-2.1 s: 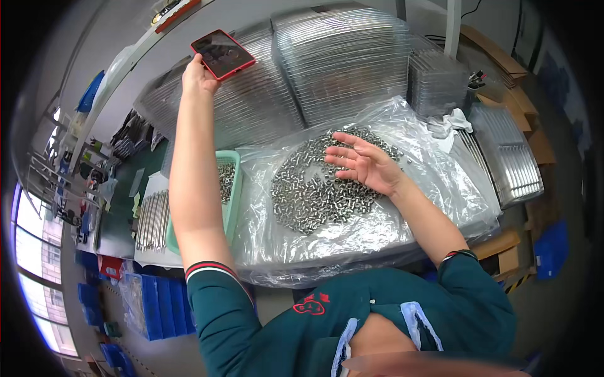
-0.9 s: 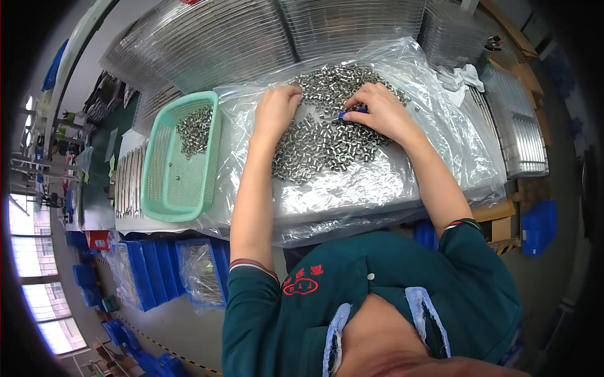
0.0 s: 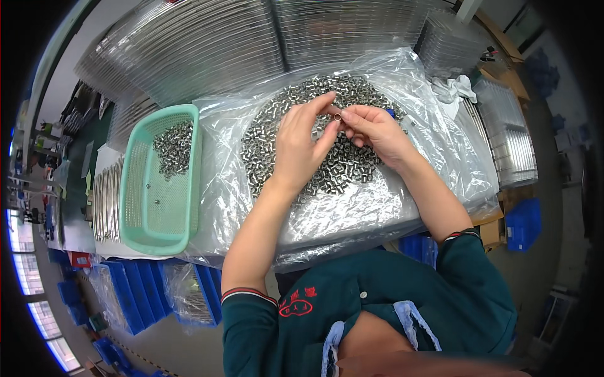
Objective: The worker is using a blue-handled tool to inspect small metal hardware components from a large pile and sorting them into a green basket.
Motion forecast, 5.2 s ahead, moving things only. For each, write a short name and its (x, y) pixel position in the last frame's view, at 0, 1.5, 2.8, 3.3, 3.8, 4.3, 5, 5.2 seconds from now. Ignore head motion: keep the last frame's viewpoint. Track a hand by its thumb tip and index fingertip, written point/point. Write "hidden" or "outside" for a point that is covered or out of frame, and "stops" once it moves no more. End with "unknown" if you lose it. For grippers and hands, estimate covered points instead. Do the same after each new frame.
blue-handled utility knife: (386, 113) (386, 113) (386, 113) (386, 113) (386, 113) (386, 113) (357, 121) (357, 120)
left hand: (333, 123)/(331, 94) (308, 107)/(307, 99) (335, 122)/(341, 108) (336, 124)/(339, 109) (336, 124)/(336, 109) (242, 90)/(261, 82) (297, 122)/(295, 112) (301, 125)/(299, 118)
right hand: (345, 113)/(337, 124) (348, 111)/(330, 118) (345, 113)/(334, 114) (347, 113)/(338, 117) (348, 112)/(339, 119) (348, 108)/(330, 115) (352, 125)/(356, 116) (353, 123)/(356, 115)

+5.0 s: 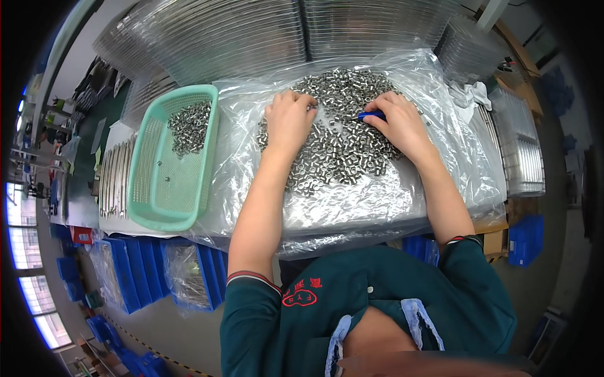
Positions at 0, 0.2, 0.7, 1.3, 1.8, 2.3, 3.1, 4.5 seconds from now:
blue-handled utility knife: (374, 115) (374, 115) (391, 117) (381, 127) stops
small metal fitting: hidden (318, 109) (341, 98) (354, 107) stops
left hand: (315, 111)/(312, 102) (318, 115)/(316, 108) (340, 104)/(337, 91) (353, 113)/(351, 103) (357, 115)/(354, 104) (341, 109)/(339, 88) (355, 115)/(355, 103) (353, 113)/(353, 101)
right hand: (369, 119)/(373, 110) (370, 117)/(373, 109) (372, 95)/(369, 96) (362, 105)/(362, 116) (363, 104)/(356, 114) (366, 103)/(348, 108) (365, 106)/(361, 116) (364, 107)/(361, 114)

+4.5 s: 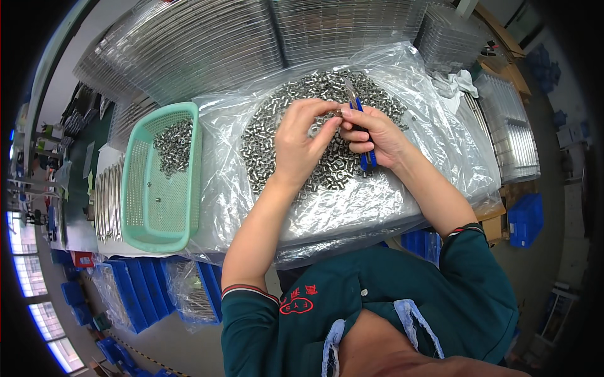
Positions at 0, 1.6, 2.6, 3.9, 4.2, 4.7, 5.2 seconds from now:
left hand: (334, 117)/(333, 105) (285, 112)/(284, 106) (323, 115)/(319, 103) (334, 117)/(334, 106) (332, 116)/(329, 101) (178, 111)/(187, 97) (288, 121)/(286, 116)
right hand: (345, 110)/(342, 117) (348, 101)/(335, 109) (345, 104)/(333, 118) (345, 109)/(340, 114) (343, 110)/(338, 114) (353, 96)/(334, 103) (350, 97)/(332, 107)

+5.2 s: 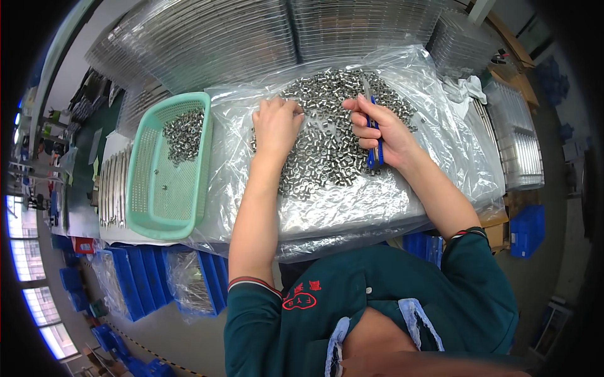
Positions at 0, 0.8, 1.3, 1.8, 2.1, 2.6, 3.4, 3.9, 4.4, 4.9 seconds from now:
small metal fitting: hidden (345, 111) (348, 106) (349, 108) (347, 109) (347, 109) (348, 108) (347, 107) (335, 100) (334, 100)
left hand: (300, 117)/(298, 111) (344, 114)/(341, 103) (336, 109)/(335, 99) (344, 115)/(343, 105) (343, 114)/(343, 102) (343, 113)/(342, 103) (346, 115)/(343, 105) (343, 114)/(346, 102) (334, 107)/(336, 94) (330, 106)/(332, 93)
right hand: (363, 96)/(344, 104) (352, 107)/(351, 116) (357, 102)/(346, 113) unknown

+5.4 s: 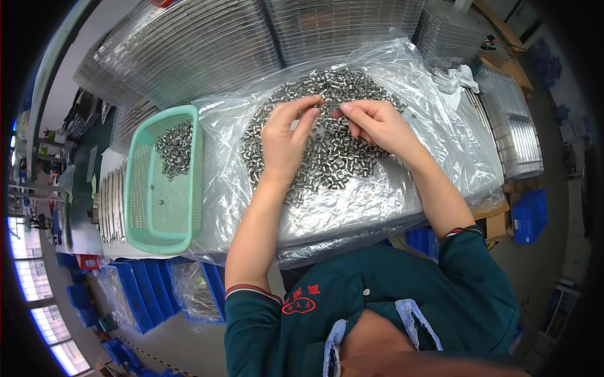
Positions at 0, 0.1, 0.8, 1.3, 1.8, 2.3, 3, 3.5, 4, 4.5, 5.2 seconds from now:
blue-handled utility knife: (352, 113) (364, 119) (360, 133) (360, 134) (362, 134) (362, 134) (364, 127) (363, 128) stops
small metal fitting: (319, 104) (316, 102) (326, 106) (333, 112) (333, 113) (336, 113) hidden hidden hidden hidden hidden
left hand: (317, 111)/(317, 99) (314, 109)/(315, 96) (320, 111)/(320, 95) (332, 118)/(326, 90) (331, 120)/(330, 106) (336, 122)/(333, 106) (218, 93)/(232, 82) (295, 118)/(292, 110) (327, 118)/(325, 108) (322, 118)/(319, 108) (329, 117)/(325, 107)
right hand: (346, 109)/(338, 116) (349, 100)/(337, 113) (339, 108)/(334, 120) (340, 109)/(340, 120) (341, 107)/(342, 117) (342, 107)/(334, 119) (352, 96)/(331, 102) (351, 98)/(337, 103) (337, 110)/(338, 118) (343, 103)/(334, 116) (341, 109)/(338, 116)

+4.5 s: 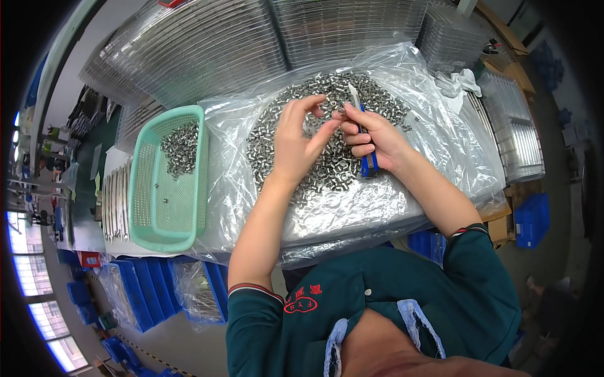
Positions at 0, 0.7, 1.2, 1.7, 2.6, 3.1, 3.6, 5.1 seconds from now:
blue-handled utility knife: (364, 134) (364, 134) (363, 134) (364, 134) (353, 115) (344, 114) (370, 126) (366, 131)
small metal fitting: (342, 112) (337, 114) (337, 114) (335, 113) (318, 105) (328, 109) (322, 105) hidden
left hand: (326, 121)/(323, 110) (333, 120)/(329, 110) (332, 121)/(331, 110) (334, 119)/(331, 106) (320, 111)/(316, 102) (324, 115)/(324, 107) (319, 110)/(318, 101) (306, 122)/(299, 120)
right hand: (347, 106)/(338, 119) (344, 112)/(342, 118) (344, 113)/(342, 120) (344, 112)/(338, 116) (350, 110)/(343, 116) (348, 117)/(347, 110) (357, 99)/(342, 106) (349, 106)/(336, 110)

